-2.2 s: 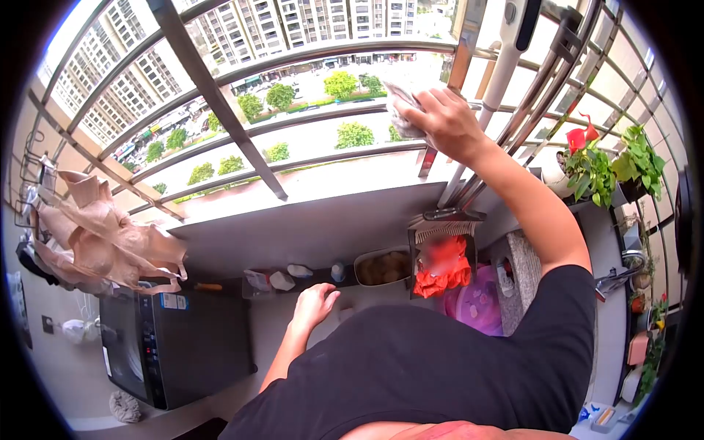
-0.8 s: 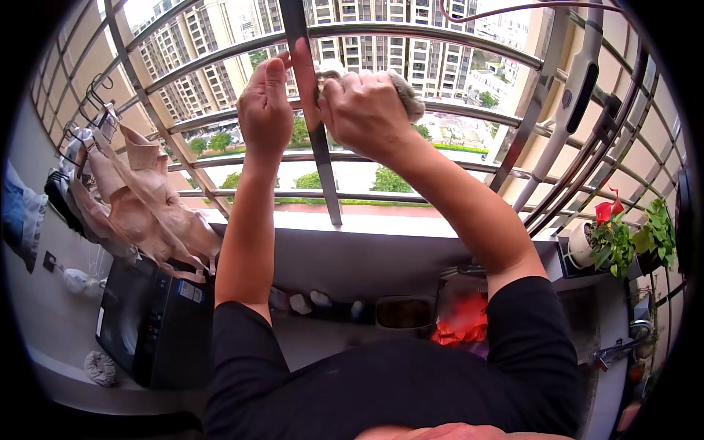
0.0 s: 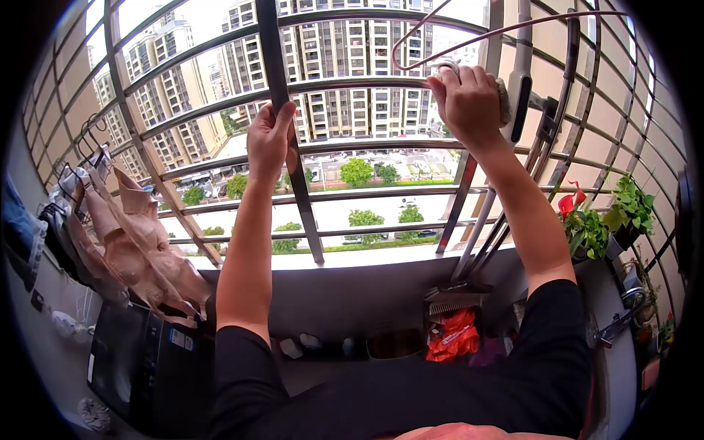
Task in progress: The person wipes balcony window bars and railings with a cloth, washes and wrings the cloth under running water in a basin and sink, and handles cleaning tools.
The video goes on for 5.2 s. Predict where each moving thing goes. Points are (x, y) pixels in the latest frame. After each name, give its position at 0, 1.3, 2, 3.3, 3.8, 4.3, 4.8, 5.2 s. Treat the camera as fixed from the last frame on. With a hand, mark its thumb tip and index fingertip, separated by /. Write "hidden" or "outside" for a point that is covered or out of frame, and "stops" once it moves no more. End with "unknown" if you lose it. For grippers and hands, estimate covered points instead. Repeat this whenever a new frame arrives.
grey-white cleaning cloth: (489, 93) (492, 35) (455, 15) outside (530, 309) (567, 364) (562, 336) (583, 317)
thin wire clothes hanger: (468, 33) outside hidden outside hidden hidden hidden hidden
left hand: (290, 102)/(292, 110) (352, 16)/(351, 3) outside outside outside (462, 149)/(430, 130) (554, 328)/(558, 338) (587, 309)/(586, 312)
right hand: (430, 80)/(446, 72) (446, 12)/(449, 2) (456, 35)/(446, 11) outside (538, 302)/(543, 293) (590, 372)/(584, 351) (580, 329)/(583, 322) (611, 345)/(605, 344)

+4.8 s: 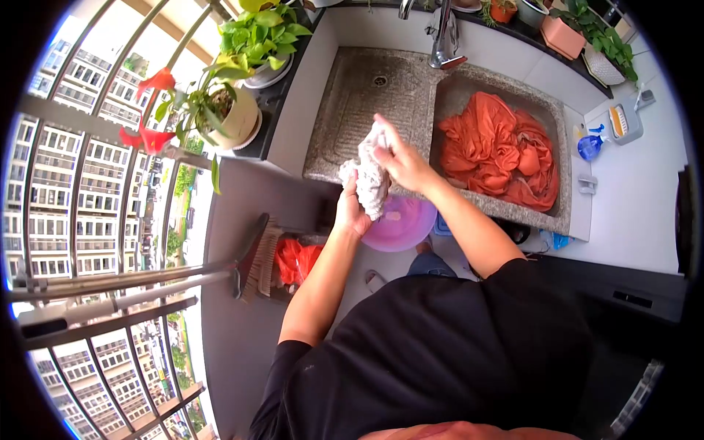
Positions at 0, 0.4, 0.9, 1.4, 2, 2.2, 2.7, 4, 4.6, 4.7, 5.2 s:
grey-white cleaning cloth: (371, 170) (383, 88) (372, 77) (385, 72) (393, 74) (390, 67) (390, 76) (383, 74) (374, 79) (377, 77) (398, 86)
left hand: (353, 170)/(374, 164) (377, 76)/(381, 78) (366, 66)/(352, 78) (385, 67)/(380, 61) (386, 57)/(391, 55) (339, 60)/(364, 53) (393, 69)/(390, 68) (397, 73)/(394, 73) (362, 57)/(393, 66) (363, 52)/(393, 61) (387, 76)/(389, 69)
right hand: (377, 148)/(375, 126) (463, 58)/(454, 62) (384, 61)/(377, 63) (402, 55)/(397, 58) (410, 52)/(380, 64) (392, 76)/(382, 69) (391, 64)/(385, 61) (384, 60)/(376, 56) (385, 66)/(370, 58) (382, 62)/(366, 57) (393, 88)/(399, 89)

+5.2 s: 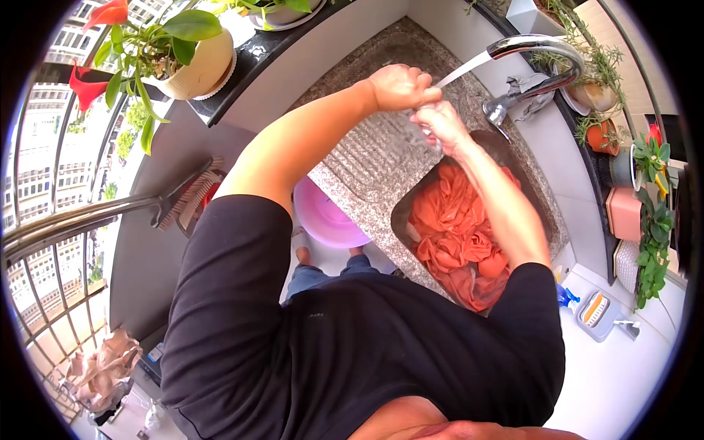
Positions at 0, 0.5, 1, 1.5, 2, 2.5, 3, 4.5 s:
grey-white cleaning cloth: (424, 119) (374, 131) (390, 143) (430, 128) (396, 127) (334, 198) (205, 277) (140, 303)
left hand: (421, 98)/(429, 92) (369, 158)/(356, 150) (437, 180)/(418, 175) (406, 89)/(416, 74) (385, 157)/(364, 137) (319, 220)/(316, 203) (182, 285)/(182, 271) (130, 288)/(134, 278)
right hand: (416, 116)/(422, 123) (508, 117)/(501, 124) (415, 123)/(411, 115) (421, 120)/(414, 111) (423, 144)/(408, 147) (366, 183)/(353, 186) (213, 292)/(209, 265) (105, 308)/(108, 294)

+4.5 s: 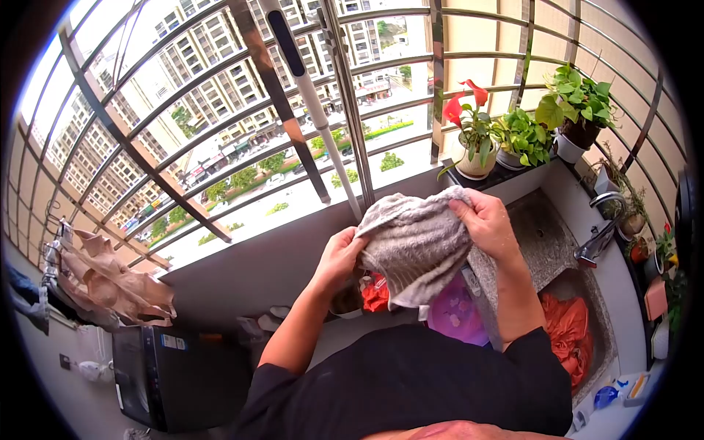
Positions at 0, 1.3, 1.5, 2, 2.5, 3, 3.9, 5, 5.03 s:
grey-white cleaning cloth: (416, 242) (499, 208) (495, 230) (450, 243) (435, 258) (446, 252) (475, 325) (445, 305) (443, 305)
white spray mop: (308, 97) (308, 97) (308, 97) (296, 94) (287, 84) (301, 177) (260, 275) (247, 332) (246, 330)
broom and dustpan set with red bag: (375, 288) (372, 254) (372, 255) (379, 262) (380, 256) (362, 278) (368, 345) (321, 353) (321, 352)
left hand: (368, 238)/(376, 235) (366, 155)/(342, 143) (367, 129)/(339, 121) (358, 109)/(321, 104) (329, 96)/(316, 94) (317, 172)/(311, 163) (340, 301)/(334, 303) (290, 330)/(286, 330) (289, 329)/(286, 329)
right hand: (451, 202)/(451, 201) (541, 211)/(527, 189) (536, 228)/(519, 210) (485, 226)/(458, 211) (463, 234)/(437, 227) (480, 239)/(456, 224) (503, 321)/(497, 307) (471, 292)/(453, 278) (470, 293)/(451, 279)

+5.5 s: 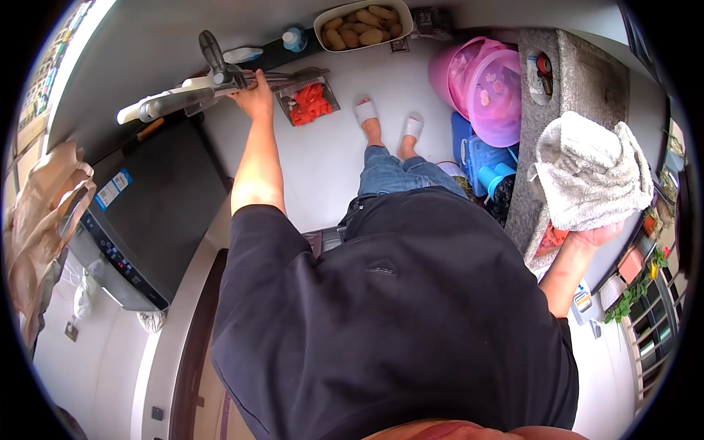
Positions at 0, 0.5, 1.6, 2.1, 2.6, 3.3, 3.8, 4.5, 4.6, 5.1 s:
grey-white cleaning cloth: (590, 173) (593, 172) (589, 165) (579, 161) (580, 163) (583, 146) (584, 146) (589, 159) (591, 165) (578, 142)
white spray mop: (192, 90) (196, 82) (225, 29) (225, 29) (195, 55) (148, 184) (99, 218) hidden hidden hidden
left hand: (259, 70)/(247, 72) (266, 64)/(249, 63) (251, 89)/(238, 84) (207, 48)/(202, 39) (195, 48)/(192, 46) (110, 190)/(117, 189) (53, 205)/(66, 215) unknown
right hand: (626, 204)/(620, 165) (628, 204)/(622, 163) (624, 196)/(615, 160) (613, 177)/(599, 151) (609, 184)/(601, 155) (620, 172)/(609, 145) (619, 164)/(607, 137) (622, 167)/(612, 138) (624, 171)/(615, 142) (610, 153)/(599, 124)

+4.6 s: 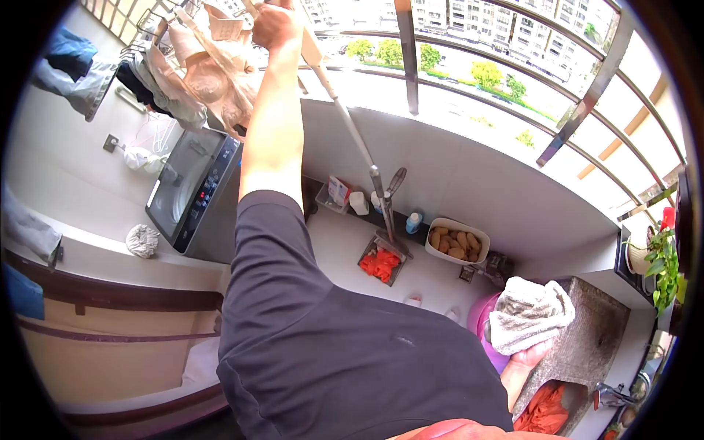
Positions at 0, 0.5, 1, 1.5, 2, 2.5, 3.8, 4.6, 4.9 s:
grey-white cleaning cloth: (529, 315) (528, 313) (528, 307) (529, 313) (532, 311) (614, 146) (590, 127) (600, 143) (630, 144)
white spray mop: (309, 49) (323, 52) (331, 64) (329, 71) (342, 72) stops
left hand: outside/(269, 6) (309, 2)/(281, 11) (346, 55)/(331, 53) (339, 59)/(328, 56) (327, 80)/(310, 73) (326, 152)/(322, 143) (372, 305)/(366, 308) (373, 294)/(371, 300) (360, 289)/(360, 295)
right hand: (556, 319)/(548, 297) (553, 321)/(546, 300) (552, 311)/(543, 291) (553, 320)/(547, 298) (557, 322)/(553, 299) (593, 107)/(596, 116) (601, 63)/(608, 66) (610, 72)/(619, 60) unknown

